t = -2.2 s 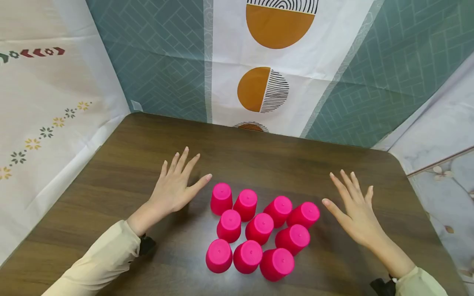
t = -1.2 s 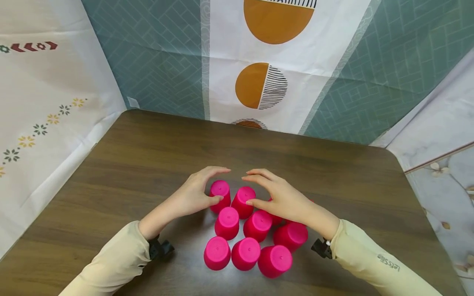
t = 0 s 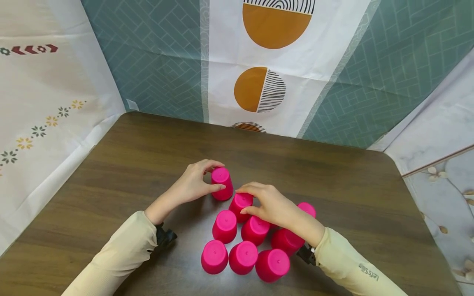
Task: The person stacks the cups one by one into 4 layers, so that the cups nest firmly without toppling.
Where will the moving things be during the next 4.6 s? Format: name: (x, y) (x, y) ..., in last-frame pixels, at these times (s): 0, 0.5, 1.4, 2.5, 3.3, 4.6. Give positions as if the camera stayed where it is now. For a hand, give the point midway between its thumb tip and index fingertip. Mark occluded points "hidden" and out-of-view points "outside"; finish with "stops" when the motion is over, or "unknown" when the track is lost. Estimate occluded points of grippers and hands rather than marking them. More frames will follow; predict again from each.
pink plastic cup: (221, 183) (226, 171) (226, 169) (221, 169) stops
pink plastic cup: (241, 206) (241, 206) (241, 205) (256, 175) (254, 165) (243, 173)
left hand: (220, 178) (225, 165) (226, 163) (227, 218) (231, 226) (231, 227)
right hand: (237, 203) (237, 204) (237, 204) (259, 173) (255, 157) (243, 169)

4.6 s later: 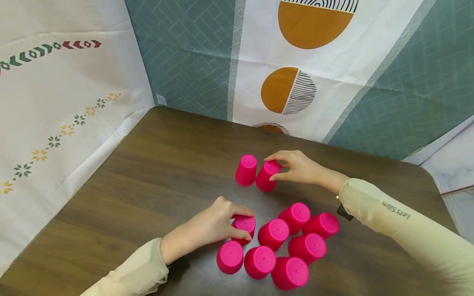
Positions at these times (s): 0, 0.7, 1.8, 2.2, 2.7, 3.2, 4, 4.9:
pink plastic cup: (243, 228) (244, 228) (246, 217) (253, 193) (285, 174) (298, 163) (297, 174) (293, 180)
left hand: (252, 229) (251, 229) (249, 214) (254, 190) (288, 170) (305, 156) (304, 168) (299, 174)
right hand: (266, 171) (278, 171) (297, 211) (296, 216) stops

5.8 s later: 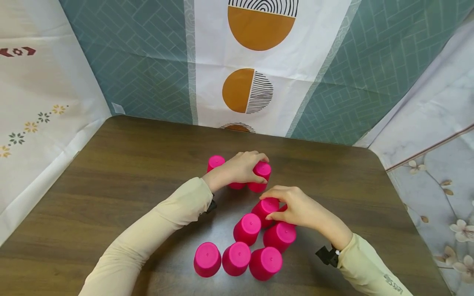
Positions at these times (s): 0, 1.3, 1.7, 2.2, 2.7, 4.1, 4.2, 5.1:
pink plastic cup: (265, 210) (274, 186) (280, 180) (282, 179) (280, 181) (278, 184) stops
pink plastic cup: (247, 229) (247, 229) (245, 229) (245, 229) (245, 229) (244, 230) (245, 230) (224, 178)
left hand: (264, 172) (252, 231) (250, 230) (249, 231) (248, 231) (248, 230) (248, 230) (225, 174)
right hand: (262, 210) (274, 181) (280, 172) (282, 170) (279, 173) (281, 178) (282, 179) (285, 229)

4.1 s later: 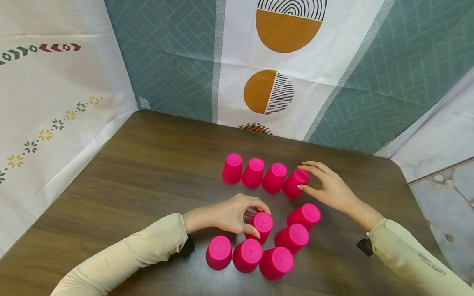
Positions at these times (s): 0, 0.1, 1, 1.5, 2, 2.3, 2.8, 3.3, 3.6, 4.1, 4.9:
pink plastic cup: (259, 227) (260, 227) (243, 174) (247, 152) stops
pink plastic cup: (292, 238) (292, 238) (292, 238) (292, 238) (293, 238) (293, 238) (291, 237) (290, 236) (289, 236) (292, 236) (285, 200)
left hand: (263, 227) (263, 226) (245, 169) (249, 145) (252, 141) (251, 141) (252, 141) (245, 144) (236, 159) (222, 227) (218, 249)
right hand: (298, 179) (299, 180) (301, 228) (294, 241) (295, 240) (293, 240) (292, 241) (289, 235) (288, 235) (293, 235) (287, 199)

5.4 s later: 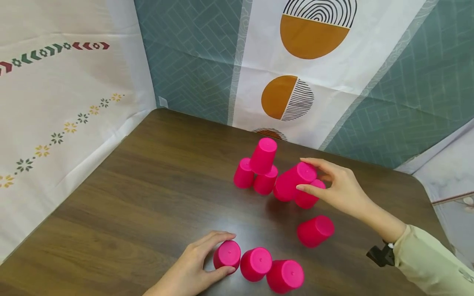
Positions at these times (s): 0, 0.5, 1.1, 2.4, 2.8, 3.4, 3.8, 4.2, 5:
pink plastic cup: (295, 181) (293, 166) (290, 163) (302, 165) stops
pink plastic cup: (227, 257) (228, 258) (228, 257) (230, 256) (228, 237) (241, 205) (268, 185) (310, 173) (326, 166)
left hand: (233, 255) (233, 257) (234, 259) (231, 255) (230, 236) (240, 201) (270, 184) (319, 174) (333, 163)
right hand: (298, 175) (294, 161) (290, 158) (311, 183) (318, 203) (330, 246) (325, 267) (307, 273) (296, 275)

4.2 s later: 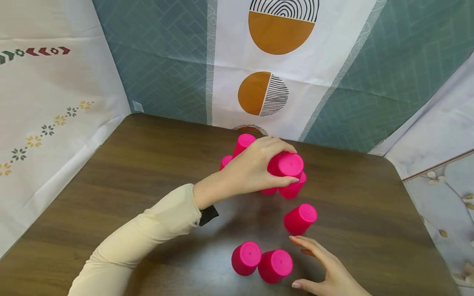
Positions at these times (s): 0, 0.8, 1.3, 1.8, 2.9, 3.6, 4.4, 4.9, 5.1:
pink plastic cup: (286, 167) (302, 158) (299, 160) (296, 162) stops
pink plastic cup: (276, 266) (276, 266) (276, 266) (275, 267) (275, 268) (275, 268) (282, 265) (303, 258) (308, 250)
left hand: (294, 168) (308, 155) (305, 156) (302, 158) (300, 159) (298, 160) (281, 173) (252, 227) (252, 251)
right hand: (291, 262) (281, 265) (277, 264) (276, 264) (274, 266) (274, 266) (283, 264) (304, 262) (310, 255)

